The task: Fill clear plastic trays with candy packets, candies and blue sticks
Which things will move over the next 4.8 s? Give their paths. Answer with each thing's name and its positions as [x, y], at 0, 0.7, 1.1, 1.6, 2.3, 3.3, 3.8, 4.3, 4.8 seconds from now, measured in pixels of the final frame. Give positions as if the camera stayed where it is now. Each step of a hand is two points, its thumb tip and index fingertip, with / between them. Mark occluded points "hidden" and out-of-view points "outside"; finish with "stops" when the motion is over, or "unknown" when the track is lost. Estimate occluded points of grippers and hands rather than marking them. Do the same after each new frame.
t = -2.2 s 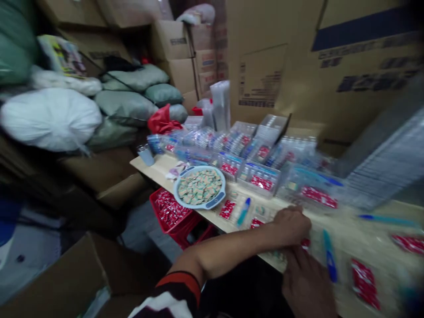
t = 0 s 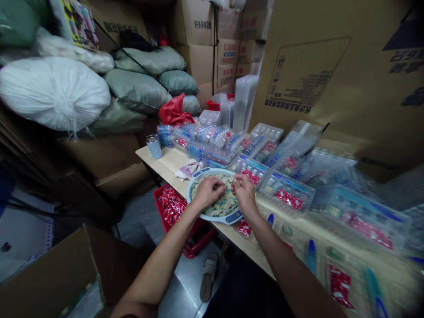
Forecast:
left hand: [223, 185]/[224, 186] [226, 183]/[224, 182] [223, 180]/[224, 175] [212, 178]/[213, 169] [223, 186]/[221, 180] [415, 280]/[422, 276] [418, 286]/outside unknown

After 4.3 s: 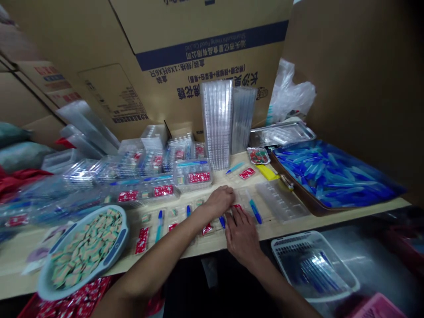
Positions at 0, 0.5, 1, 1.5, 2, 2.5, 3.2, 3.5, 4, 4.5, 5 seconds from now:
clear tray with red packet and blue stick: [148, 233] [148, 233] [151, 238] [151, 239] [148, 236] [178, 229] [186, 233] [181, 238] hidden hidden hidden
clear tray with red packet and blue stick: [212, 223] [212, 223] [212, 223] [212, 223] [209, 223] [208, 216] [222, 210] hidden hidden hidden hidden
clear tray with red packet and blue stick: [244, 208] [244, 208] [248, 208] [248, 206] [215, 215] [212, 210] [224, 204] [194, 225] stops
right hand: [227, 225]/[225, 214] [228, 228]/[225, 218] [239, 218]/[244, 207] [234, 214]/[241, 196] [203, 221]/[208, 201] [198, 224]/[202, 202] [212, 219]/[214, 196] [184, 240]/[185, 210] [189, 223]/[191, 204] [199, 215]/[201, 203] [200, 215]/[196, 216]

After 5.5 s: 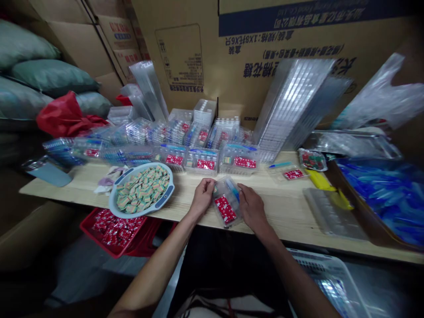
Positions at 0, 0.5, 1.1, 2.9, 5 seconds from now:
left hand: [214, 181]/[216, 184] [225, 185]/[227, 177] [241, 208]/[242, 187] [218, 201]/[208, 194] [208, 189]/[204, 186]
right hand: [241, 193]/[236, 185] [246, 191]/[244, 184] [241, 195]/[236, 189] [246, 205]/[247, 194] [240, 199]/[240, 187]

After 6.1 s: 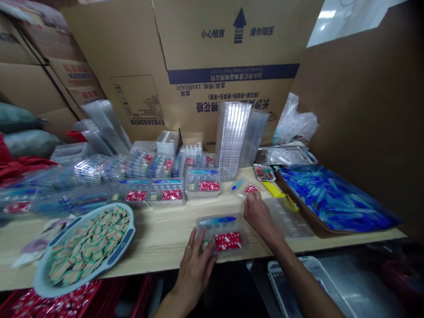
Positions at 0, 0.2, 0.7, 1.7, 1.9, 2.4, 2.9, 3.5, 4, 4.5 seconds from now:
clear tray with red packet and blue stick: [222, 234] [235, 229] [244, 194] [237, 190] stops
clear tray with red packet and blue stick: [246, 188] [254, 185] [290, 188] [208, 223] [196, 233] [212, 240] [233, 226] [213, 230] [197, 235] [197, 235]
small beige and green candy: hidden hidden hidden hidden hidden hidden hidden hidden [77, 246] [182, 227]
left hand: [208, 256]/[215, 240] [221, 248]/[230, 234] [237, 205]/[240, 197] [191, 221]/[193, 219] [189, 233]/[187, 226] [205, 231]/[207, 223] [206, 215]/[204, 216] [110, 239]/[109, 236] [89, 233]/[91, 231] [183, 230]/[181, 221]
right hand: [249, 202]/[245, 200] [258, 203]/[255, 203] [294, 210]/[295, 211] [230, 249]/[223, 251] [217, 259]/[210, 262] [229, 219]/[228, 211] [251, 217]/[250, 210] [228, 237]/[230, 223] [228, 234]/[229, 219] [184, 229]/[184, 222]

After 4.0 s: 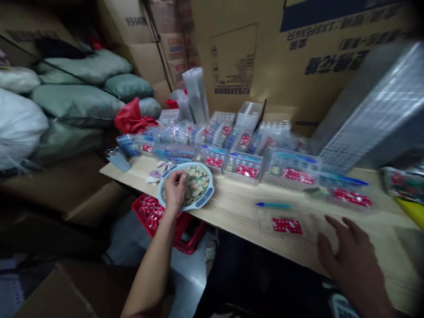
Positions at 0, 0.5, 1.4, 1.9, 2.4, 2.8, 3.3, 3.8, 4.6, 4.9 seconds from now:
small beige and green candy: [179, 180] [263, 201] [277, 209] [280, 210] [287, 209] [289, 210] [269, 218] stops
small beige and green candy: hidden hidden hidden hidden [274, 209] [272, 208] hidden hidden [265, 209] [259, 207]
left hand: [186, 175]/[186, 174] [267, 205]/[261, 195] [279, 211]/[274, 202] [281, 211]/[277, 203] [282, 212]/[274, 204] [280, 211]/[274, 201] [264, 217]/[270, 215] [260, 214]/[264, 214] [268, 209]/[268, 208] [260, 214]/[265, 216]
right hand: [320, 234]/[322, 218] [268, 205]/[265, 197] [284, 209]/[282, 211] [285, 209]/[285, 212] [291, 209]/[288, 212] [292, 211]/[288, 213] [290, 217]/[290, 218] [289, 219]/[289, 218] [289, 213]/[292, 219] [293, 214]/[297, 221]

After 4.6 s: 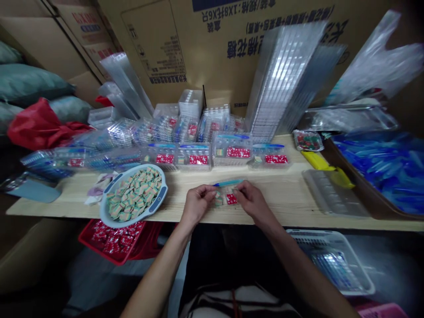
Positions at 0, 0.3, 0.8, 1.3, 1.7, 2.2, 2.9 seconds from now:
clear tray with red packet and blue stick: [228, 194] [229, 195] [226, 194] [229, 191] [275, 171] [268, 151] [270, 151]
small beige and green candy: [219, 201] [219, 201] [219, 201] [220, 194] [262, 172] [258, 154] [258, 155]
small beige and green candy: [216, 193] [210, 193] [199, 193] [163, 182] hidden hidden hidden
left hand: [218, 193]/[219, 191] [216, 199]/[221, 199] [197, 193]/[198, 189] [164, 183]/[162, 177] [207, 188]/[211, 182] [205, 187]/[208, 182] [206, 186]/[208, 182]
right hand: [233, 191]/[237, 195] [237, 190]/[242, 194] [225, 198]/[218, 188] [233, 208]/[223, 183] [273, 184]/[271, 156] [269, 162]/[262, 138] [291, 156]/[287, 136]

